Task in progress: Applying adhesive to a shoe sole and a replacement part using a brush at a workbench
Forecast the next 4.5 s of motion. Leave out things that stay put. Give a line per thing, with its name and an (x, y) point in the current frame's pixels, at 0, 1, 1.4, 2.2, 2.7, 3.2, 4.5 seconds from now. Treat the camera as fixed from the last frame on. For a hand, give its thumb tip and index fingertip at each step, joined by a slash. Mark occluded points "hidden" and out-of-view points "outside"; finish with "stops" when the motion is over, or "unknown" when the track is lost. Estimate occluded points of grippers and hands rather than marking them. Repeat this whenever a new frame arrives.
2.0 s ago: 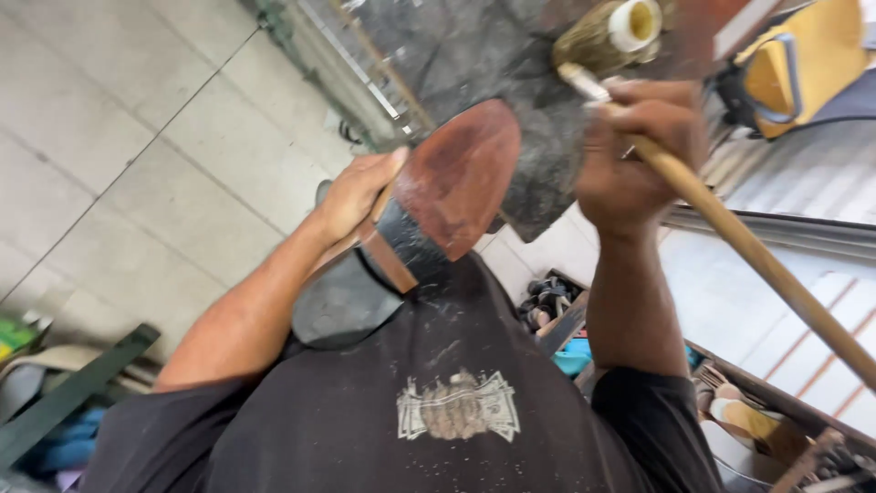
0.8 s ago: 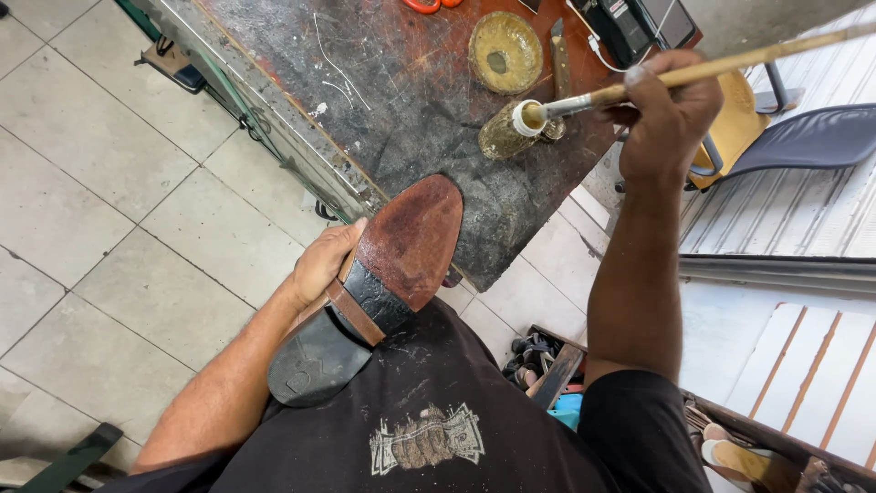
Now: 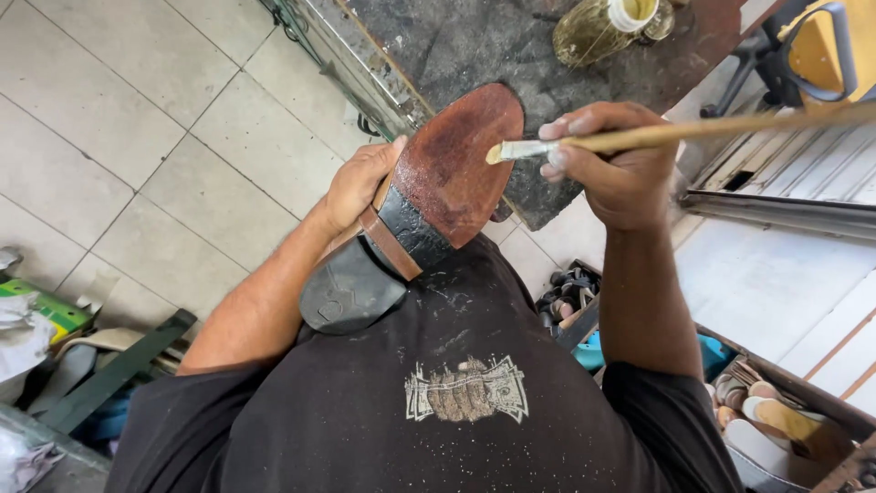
long wooden-handled brush: (684, 131) (693, 118) (682, 124) (703, 116) (676, 137) (666, 123) (698, 99)
left hand: (404, 138)/(407, 177) (403, 136)/(409, 176) (404, 137)/(400, 177) (401, 137)/(401, 176) (403, 140)/(381, 177) (404, 141)/(390, 180) (401, 138)/(406, 179)
right hand: (559, 149)/(584, 131) (574, 111)/(591, 115) (550, 156)/(555, 173) (599, 95)/(616, 107) (553, 153)/(561, 161) (571, 128)/(586, 132) (564, 65)/(593, 74)

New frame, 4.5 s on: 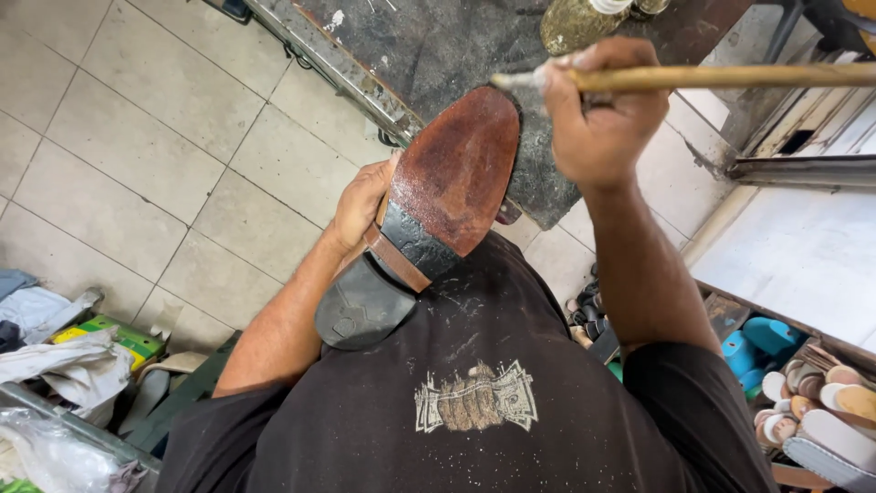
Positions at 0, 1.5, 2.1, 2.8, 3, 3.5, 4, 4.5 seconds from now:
long wooden-handled brush: (691, 77) outside outside (714, 74) (620, 133) (610, 152) (635, 177) (647, 213)
left hand: (399, 153)/(410, 191) (406, 148)/(408, 194) (407, 152)/(431, 189) (403, 153)/(406, 188) (405, 152)/(432, 191) (405, 152)/(408, 196) (406, 153)/(386, 195) (403, 153)/(389, 194)
right hand: (547, 61)/(575, 67) outside outside (795, 18)/(731, 53) (531, 181)/(541, 153) (510, 157)/(525, 168) (538, 214)/(550, 208) (548, 241)/(562, 237)

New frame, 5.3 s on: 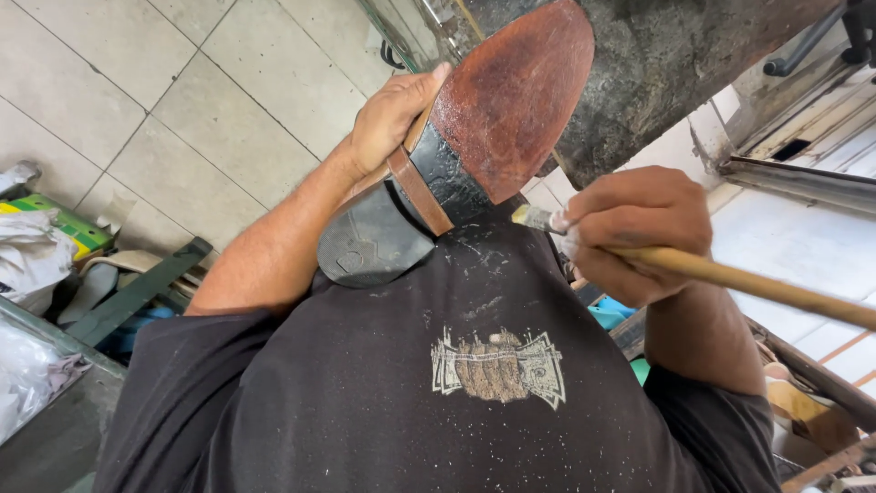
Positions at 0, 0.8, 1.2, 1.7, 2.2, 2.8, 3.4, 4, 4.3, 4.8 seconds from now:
brown leather boot: (449, 153) (453, 154) (445, 162) (445, 157) (444, 161) (446, 160) (440, 168) stops
long wooden-handled brush: (705, 270) (696, 281) (752, 205) (809, 114) (812, 85) (809, 152) outside outside outside (812, 69)
left hand: (447, 72)/(412, 118) (447, 78)/(407, 114) (441, 77)/(424, 121) (441, 73)/(442, 120) (443, 71)/(449, 118) (447, 72)/(450, 118) (440, 77)/(457, 119) (440, 78)/(426, 128) (441, 76)/(437, 130) (444, 77)/(437, 130)
right hand: (574, 235)/(581, 235) (591, 226)/(592, 221) (639, 150)/(663, 161) (689, 70)/(701, 99) (645, 35)/(663, 71) (678, 36)/(698, 61) outside outside outside (650, 73)/(678, 53)

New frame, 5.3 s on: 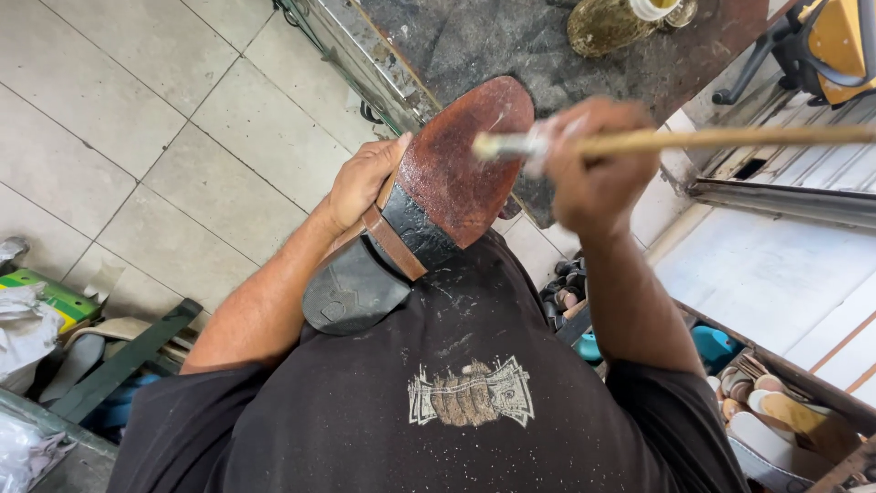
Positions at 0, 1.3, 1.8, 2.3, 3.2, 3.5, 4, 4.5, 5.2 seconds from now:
long wooden-handled brush: (677, 140) (719, 114) (672, 101) (666, 196) (707, 68) (609, 158) (583, 216) (602, 255) (550, 135)
left hand: (409, 135)/(419, 177) (409, 136)/(406, 183) (410, 137)/(418, 182) (409, 136)/(378, 172) (406, 136)/(407, 179) (408, 135)/(425, 181) (416, 137)/(447, 140) (413, 137)/(446, 149) (420, 140)/(448, 160)
right hand: (553, 129)/(566, 140) (594, 71)/(619, 80) (564, 108)/(574, 122) (549, 214)/(572, 213) (574, 44)/(598, 55) (484, 157)/(513, 158) (449, 195)/(478, 196) (472, 244)/(483, 248) (421, 152)/(450, 139)

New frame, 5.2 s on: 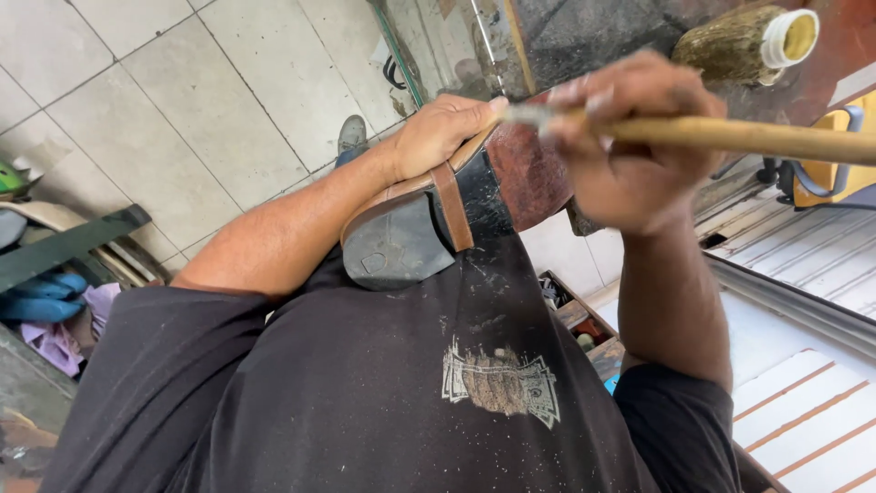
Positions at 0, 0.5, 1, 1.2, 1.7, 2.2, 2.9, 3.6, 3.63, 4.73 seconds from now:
brown leather boot: (472, 194) (472, 184) (469, 184) (468, 184) (466, 181) (460, 176) (438, 188) (244, 67) (238, 75) hidden
long wooden-handled brush: (698, 133) (703, 280) (683, 333) (710, 298) (723, 266) (792, 100) (793, 245) (449, 123) (452, 121) outside
left hand: (503, 105)/(515, 136) (500, 103)/(512, 139) (503, 103)/(453, 131) (500, 105)/(472, 130) (500, 103)/(486, 153) (495, 98)/(497, 141) (482, 85)/(483, 124) outside/(228, 10) (156, 2)/(222, 31) unknown
right hand: (547, 111)/(585, 106) (579, 236)/(585, 246) (572, 247)/(568, 248) (600, 256)/(595, 253) (599, 246)/(614, 237) (673, 73)/(703, 79) (701, 90)/(717, 119) (405, 139)/(405, 159) (403, 138)/(404, 156) outside

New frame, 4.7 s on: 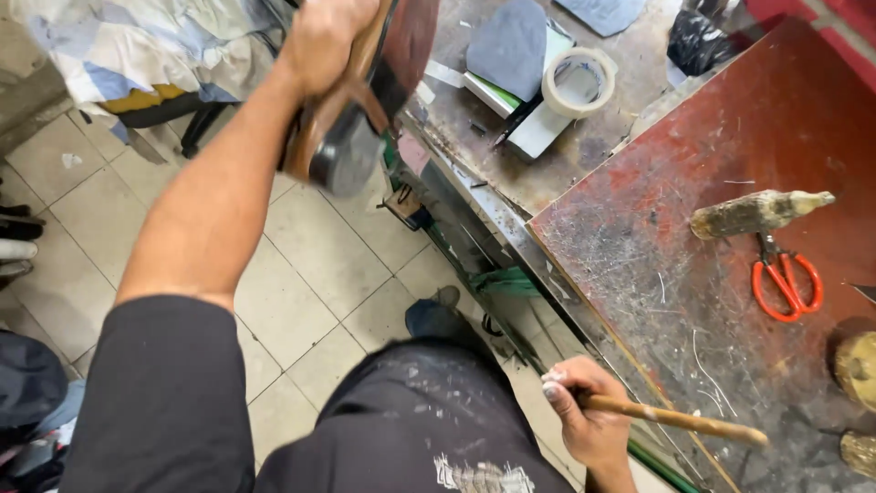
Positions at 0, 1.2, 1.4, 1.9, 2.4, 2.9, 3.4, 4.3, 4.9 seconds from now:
long wooden-handled brush: (664, 416) (506, 349) (493, 389) outside outside outside outside outside outside
black rubber half sole: (508, 48) hidden hidden hidden (652, 346) outside outside stops
glue jar with white rim: (861, 456) (861, 456) (861, 456) (861, 456) (861, 456) (861, 456) (861, 456) (845, 384) (844, 383)
right hand: (550, 386)/(556, 387) (473, 276)/(481, 285) (471, 305)/(477, 315) outside outside outside outside outside outside

